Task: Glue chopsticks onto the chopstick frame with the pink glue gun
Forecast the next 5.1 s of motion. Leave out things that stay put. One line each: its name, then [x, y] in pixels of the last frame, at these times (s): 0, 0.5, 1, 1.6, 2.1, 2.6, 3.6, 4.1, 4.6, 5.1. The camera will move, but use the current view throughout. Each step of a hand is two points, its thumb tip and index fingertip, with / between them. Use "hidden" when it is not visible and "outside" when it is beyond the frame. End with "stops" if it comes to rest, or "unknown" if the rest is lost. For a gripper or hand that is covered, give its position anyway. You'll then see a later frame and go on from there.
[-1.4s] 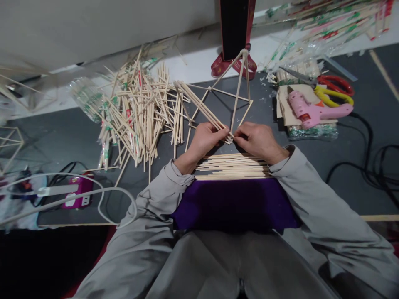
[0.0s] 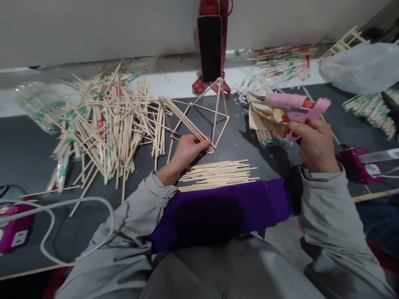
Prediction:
pink glue gun: [297, 106] [270, 141] [249, 158] [243, 159] [240, 160] [238, 162] [237, 163] [269, 148] [300, 112] [276, 123]
right hand: [288, 125]/[285, 125] [260, 161]/[255, 155] [246, 170]/[242, 166] [242, 170]/[237, 157] [241, 171]/[236, 157] [240, 170]/[235, 157] [240, 171]/[235, 160] [259, 163]/[254, 164] [291, 131]/[297, 110] [280, 135]/[278, 119]

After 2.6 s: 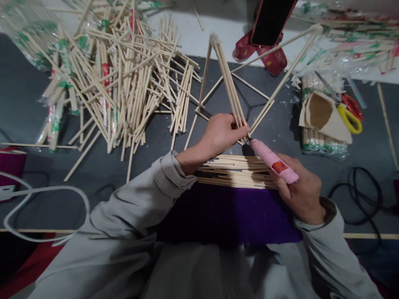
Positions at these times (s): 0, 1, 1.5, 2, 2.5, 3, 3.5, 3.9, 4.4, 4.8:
pink glue gun: [274, 162] [274, 164] [346, 161] outside [338, 124] [337, 134] stops
small bunch of wooden chopsticks: [231, 87] [229, 86] [228, 88] [226, 94] [225, 92] [224, 91] [225, 90] [226, 92] [225, 90] [222, 91]
right hand: [273, 172]/[271, 155] [275, 174]/[272, 159] [318, 175]/[308, 174] [374, 143]/outside [336, 141]/[343, 120] [339, 147]/[343, 131] [252, 139]/[246, 141] [248, 139]/[245, 141] stops

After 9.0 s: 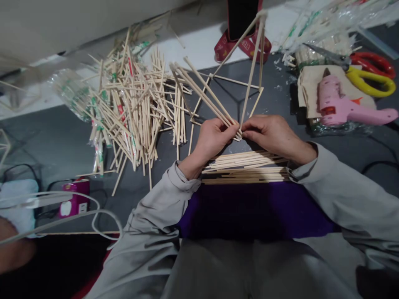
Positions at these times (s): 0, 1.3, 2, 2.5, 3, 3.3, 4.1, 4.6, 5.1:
small bunch of wooden chopsticks: [210, 96] [191, 90] [188, 90] [187, 88] [193, 101] stops
left hand: [240, 127]/[239, 131] [236, 132]/[231, 138] [234, 133]/[230, 137] [233, 133]/[229, 140] [200, 136]/[200, 130] [168, 90]/[151, 55] [173, 83]/[167, 67] [171, 82]/[168, 69] [172, 82]/[170, 71]
right hand: [244, 133]/[240, 135] [201, 83]/[197, 91] [200, 86]/[193, 95] [200, 86]/[192, 97] [198, 87]/[189, 97] [195, 87]/[187, 99] [194, 86]/[187, 99] [193, 88]/[186, 98] [192, 87]/[185, 96]

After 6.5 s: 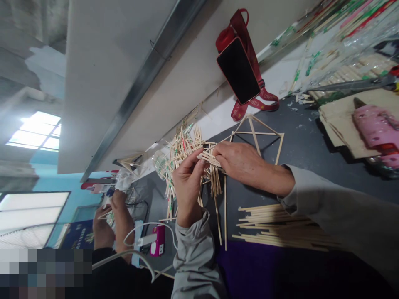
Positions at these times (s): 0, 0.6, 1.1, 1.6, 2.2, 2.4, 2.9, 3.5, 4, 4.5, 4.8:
small bunch of wooden chopsticks: [220, 164] [221, 166] [222, 166] [222, 165] [221, 166] [221, 166] [221, 165] [222, 165] [221, 162] [233, 166] [234, 163]
right hand: [218, 156]/[215, 160] [217, 155]/[213, 160] [216, 154]/[213, 160] [214, 154]/[213, 160] [215, 157]/[212, 161] [215, 156]/[212, 161] [215, 155]/[212, 160] [216, 154]/[212, 158] [216, 152]/[213, 150] [279, 176]/[281, 179] [275, 181]/[271, 178]

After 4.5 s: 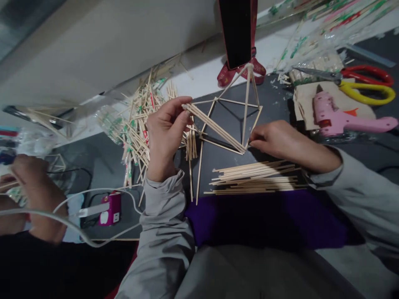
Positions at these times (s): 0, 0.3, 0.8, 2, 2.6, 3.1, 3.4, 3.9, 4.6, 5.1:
chopstick frame: [226, 114] [227, 112] [232, 108] [242, 115] [234, 121] stops
left hand: [191, 111]/[191, 101] [192, 111]/[191, 101] [191, 111]/[190, 103] [205, 102]/[209, 82] [203, 93]/[202, 85] stops
right hand: [251, 143]/[251, 145] [246, 147]/[242, 146] [246, 150]/[246, 151] [240, 153]/[239, 158] [238, 153]/[235, 159] stops

